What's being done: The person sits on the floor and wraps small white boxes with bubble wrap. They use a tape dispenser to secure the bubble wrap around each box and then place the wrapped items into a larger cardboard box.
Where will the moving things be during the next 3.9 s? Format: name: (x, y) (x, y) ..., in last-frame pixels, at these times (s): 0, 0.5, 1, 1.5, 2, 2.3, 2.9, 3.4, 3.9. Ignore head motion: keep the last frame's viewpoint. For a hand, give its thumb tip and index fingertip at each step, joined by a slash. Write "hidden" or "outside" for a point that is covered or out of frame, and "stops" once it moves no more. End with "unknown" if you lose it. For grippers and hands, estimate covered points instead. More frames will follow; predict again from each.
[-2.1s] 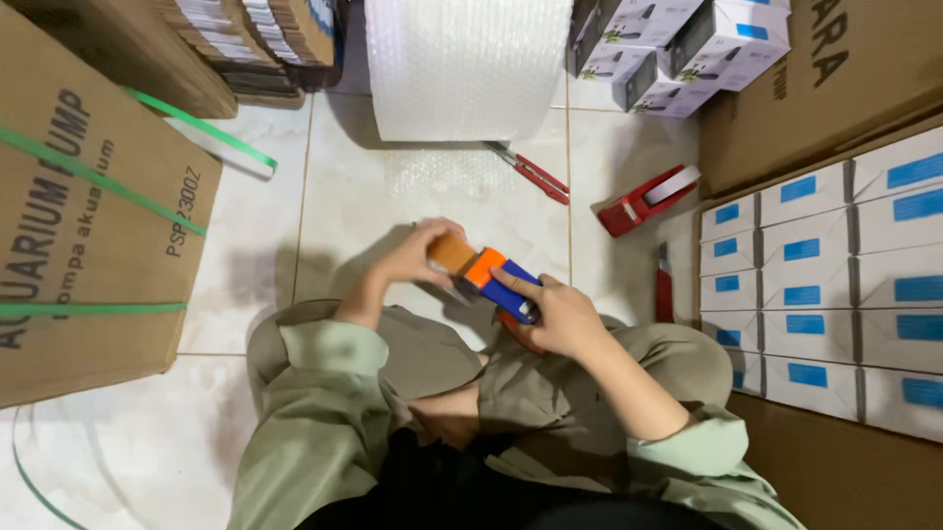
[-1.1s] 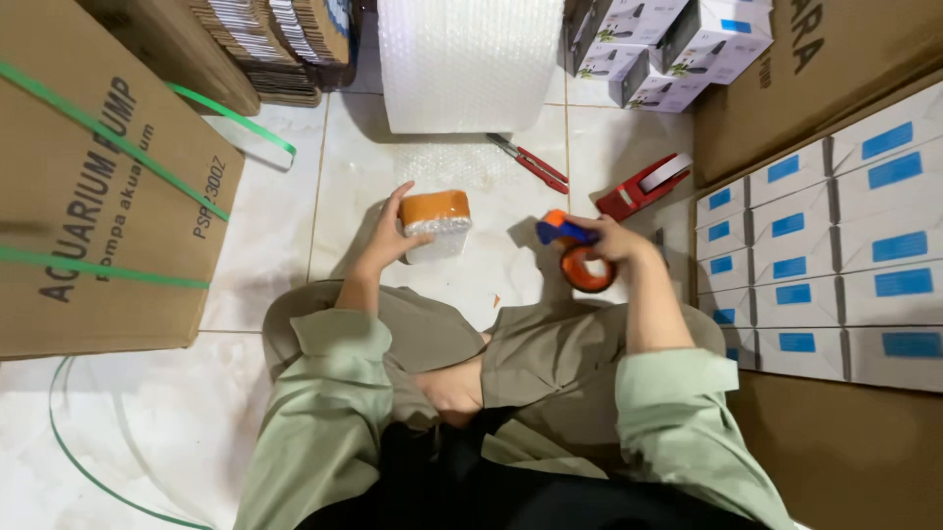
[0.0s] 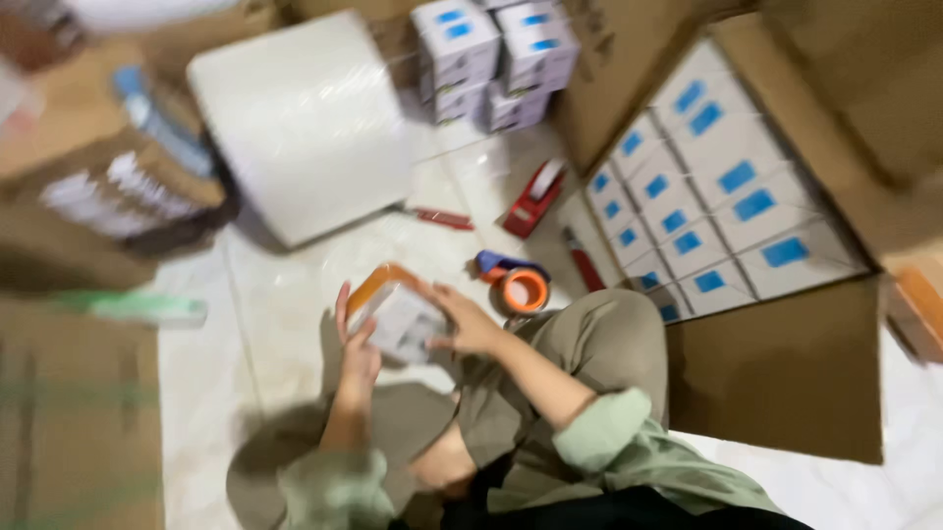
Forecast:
bubble-wrapped package with orange tape: (395, 314) (523, 189) outside outside hidden hidden hidden hidden hidden
red utility knife with extended blade: (436, 216) (436, 216) (436, 216) (436, 216) (436, 216) (419, 224) (375, 309) (327, 206) (447, 171)
large bubble wrap roll: (302, 130) (302, 130) (302, 130) (302, 130) (302, 130) (302, 130) (334, 175) (308, 129) (318, 135)
left hand: (376, 316)/(344, 285) (366, 294)/(378, 276) (392, 292)/(396, 281) (426, 317)/(418, 292) (386, 264)/(373, 235) (385, 270)/(379, 245) (418, 310)/(411, 289) (414, 386)/(429, 336) (422, 372)/(431, 342)
right hand: (422, 351)/(417, 282) (560, 208)/(545, 193) outside (527, 290)/(524, 259) (545, 248)/(552, 245) (434, 232)/(412, 215) (384, 312)/(368, 309) (338, 209)/(297, 181) (430, 184)/(446, 156)

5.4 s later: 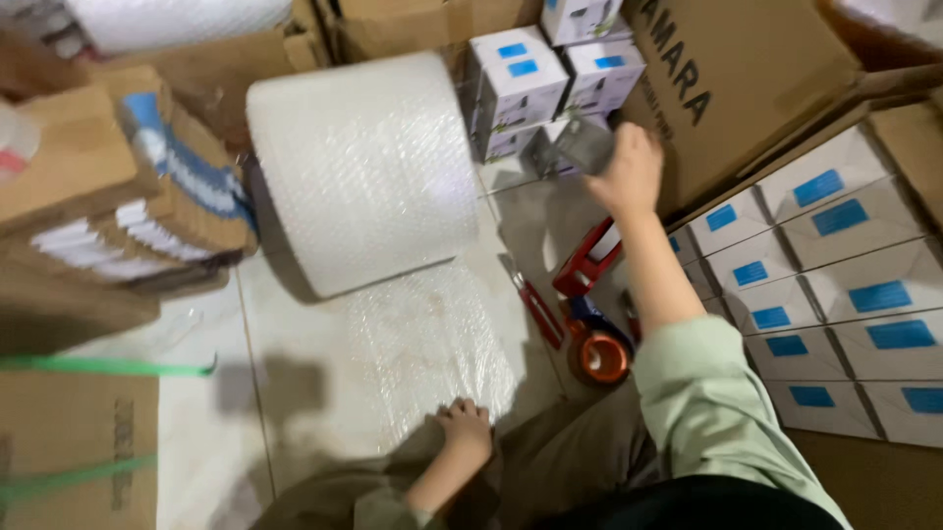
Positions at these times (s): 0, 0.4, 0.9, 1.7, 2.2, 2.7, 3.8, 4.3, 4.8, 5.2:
large bubble wrap roll: (364, 172) (364, 172) (364, 172) (364, 172) (364, 172) (364, 172) (425, 287) (422, 257) (422, 264) (398, 225)
small white product box with blue label: (584, 146) (481, 318) (412, 308) (416, 305) (417, 303) (417, 303) (458, 408) (457, 404) (458, 402) (464, 392)
left hand: (481, 452)/(478, 408) (514, 396)/(447, 353) (402, 343)/(367, 315) (405, 342)/(371, 311) (445, 435)/(435, 393) (451, 434)/(440, 396) (460, 503)/(460, 502) (446, 397)/(443, 383) (439, 371)/(443, 372) (431, 376)/(439, 375)
right hand: (583, 175)/(617, 144) (499, 304)/(510, 280) (440, 324)/(444, 299) (441, 322)/(446, 296) (459, 439)/(443, 394) (457, 398)/(448, 390) (504, 479)/(500, 481) (466, 370)/(460, 374) (467, 362)/(459, 363) (446, 276)/(406, 245)

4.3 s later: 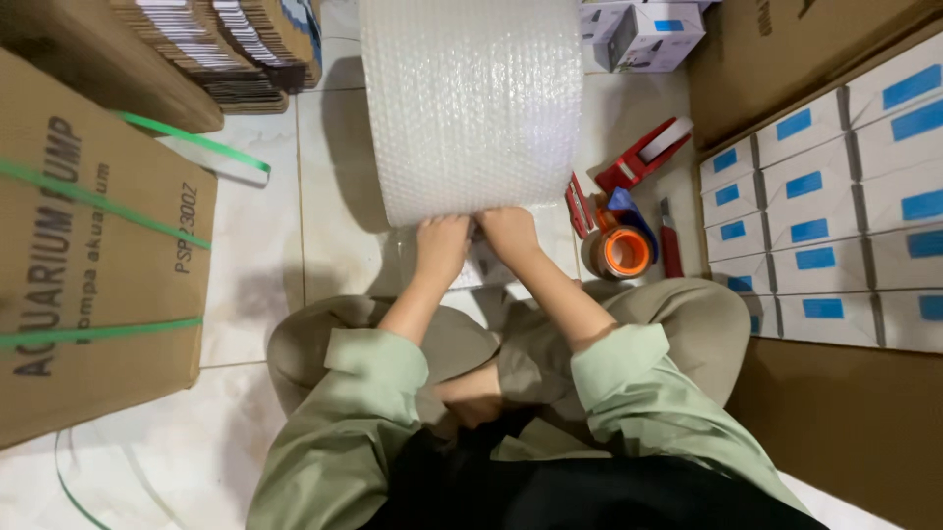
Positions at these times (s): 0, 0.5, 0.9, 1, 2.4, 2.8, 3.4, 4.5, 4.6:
large bubble wrap roll: (471, 100) (469, 114) (456, 60) (461, 57) (452, 48) stops
left hand: (465, 242)/(465, 228) (462, 223)/(466, 224) (454, 227)/(462, 228) (454, 227)/(465, 228) (465, 219)/(465, 210) (458, 215)/(457, 205) (461, 218)/(458, 201) (463, 231)/(464, 233) (465, 225)/(469, 230)
right hand: (489, 221)/(482, 225) (490, 219)/(482, 220) (491, 120)/(460, 77) (492, 108)/(463, 63) (633, 165)/(634, 170) (529, 163)/(529, 164) (466, 229)/(475, 217) (459, 248)/(466, 223) (475, 303)/(462, 230)

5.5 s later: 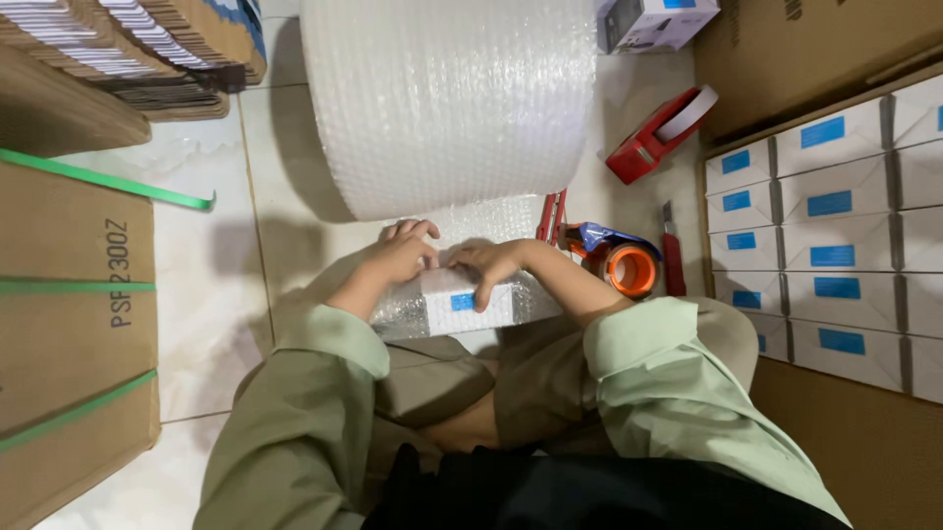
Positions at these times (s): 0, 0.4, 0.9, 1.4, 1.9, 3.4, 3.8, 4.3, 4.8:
red utility knife with extended blade: (553, 211) (553, 211) (553, 211) (553, 211) (553, 211) (553, 211) (553, 211) (553, 211) (554, 182)
large bubble wrap roll: (449, 91) (449, 79) (449, 79) (449, 79) (459, 100) (452, 95) (447, 38) (436, 53) (436, 53)
small white product box with blue label: (467, 296) (469, 291) (464, 273) (456, 235) (459, 291) (457, 261) (451, 237) (453, 231) (463, 266)
left hand: (424, 272)/(430, 272) (441, 269)/(437, 269) (452, 242)/(445, 250) (413, 193)/(431, 195) (439, 269)/(431, 261) (427, 223)/(422, 223) (395, 186)/(409, 175) (436, 195)/(439, 191) (449, 234)/(448, 236)
right hand: (480, 320)/(448, 268) (478, 307)/(449, 260) (446, 318)/(452, 274) (428, 219)/(437, 202) (432, 304)/(442, 258) (457, 296)/(446, 244) (447, 236)/(441, 205) (435, 224)/(441, 199) (555, 197)/(569, 182)

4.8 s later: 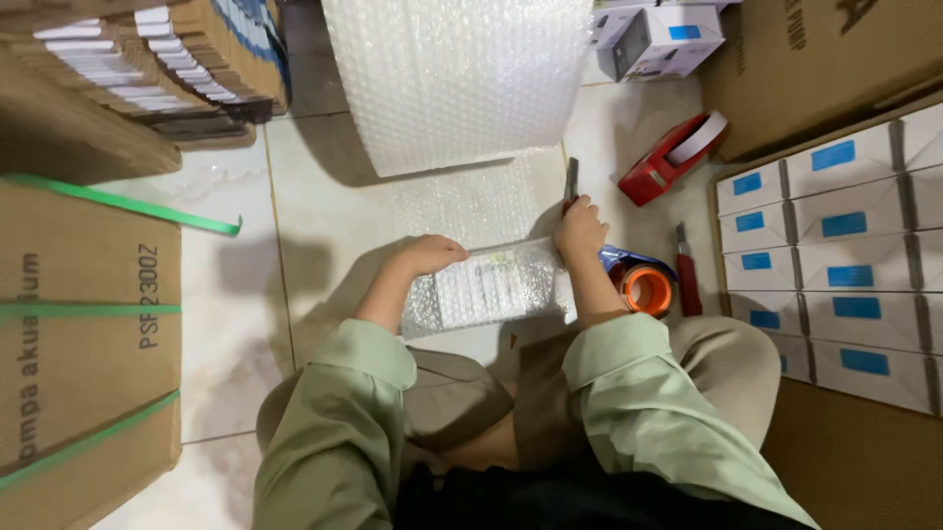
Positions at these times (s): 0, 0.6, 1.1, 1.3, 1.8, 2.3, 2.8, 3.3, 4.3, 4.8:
red utility knife with extended blade: (570, 206) (504, 227) (526, 217) (632, 203) (544, 202) stops
small white product box with blue label: (480, 287) (472, 296) (478, 298) (483, 296) (477, 294) (486, 322) (486, 270) (476, 269) (488, 257) (487, 263)
left hand: (467, 257)/(465, 258) (466, 259)/(424, 217) (473, 260)/(423, 222) (474, 261)/(428, 224) (442, 258)/(457, 250) (469, 273)/(469, 245) (466, 253)/(463, 258) (468, 292)/(471, 283) (473, 276)/(485, 275) (475, 282)/(484, 281)
right hand: (569, 219)/(582, 204) (503, 230)/(466, 217) (547, 217)/(513, 214) (648, 202)/(618, 199) (444, 285)/(456, 264) (452, 311)/(461, 292) (470, 283)/(466, 277) (478, 279)/(471, 264) (644, 167)/(649, 176) (574, 176)/(574, 179)

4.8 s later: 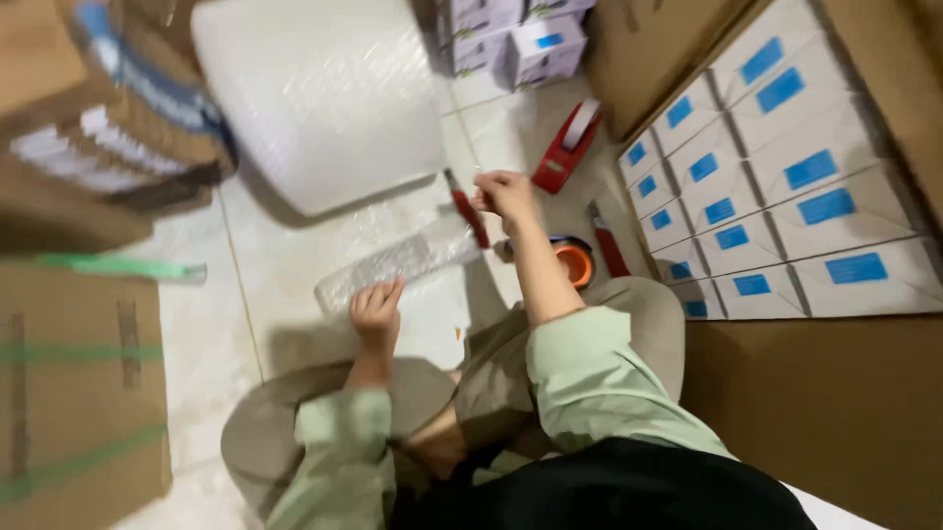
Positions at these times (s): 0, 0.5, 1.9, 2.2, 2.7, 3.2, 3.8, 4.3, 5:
small white product box with blue label: (401, 266) (392, 273) (396, 277) (408, 289) (416, 281) (412, 282) (414, 292) (430, 294) (420, 283)
left hand: (392, 284)/(402, 282) (382, 291)/(389, 294) (400, 292)/(356, 285) (428, 309)/(376, 291) (422, 308)/(376, 293) (415, 296)/(396, 281) (406, 286)/(401, 271) (427, 300)/(418, 271) (411, 290)/(424, 286)
right hand: (475, 180)/(477, 183) (386, 282)/(415, 283) (403, 284)/(420, 233) (419, 272)/(409, 271) (449, 242)/(456, 213) (420, 288)/(412, 266) (411, 276)/(406, 256) (418, 276)/(431, 274) (562, 149)/(560, 156)

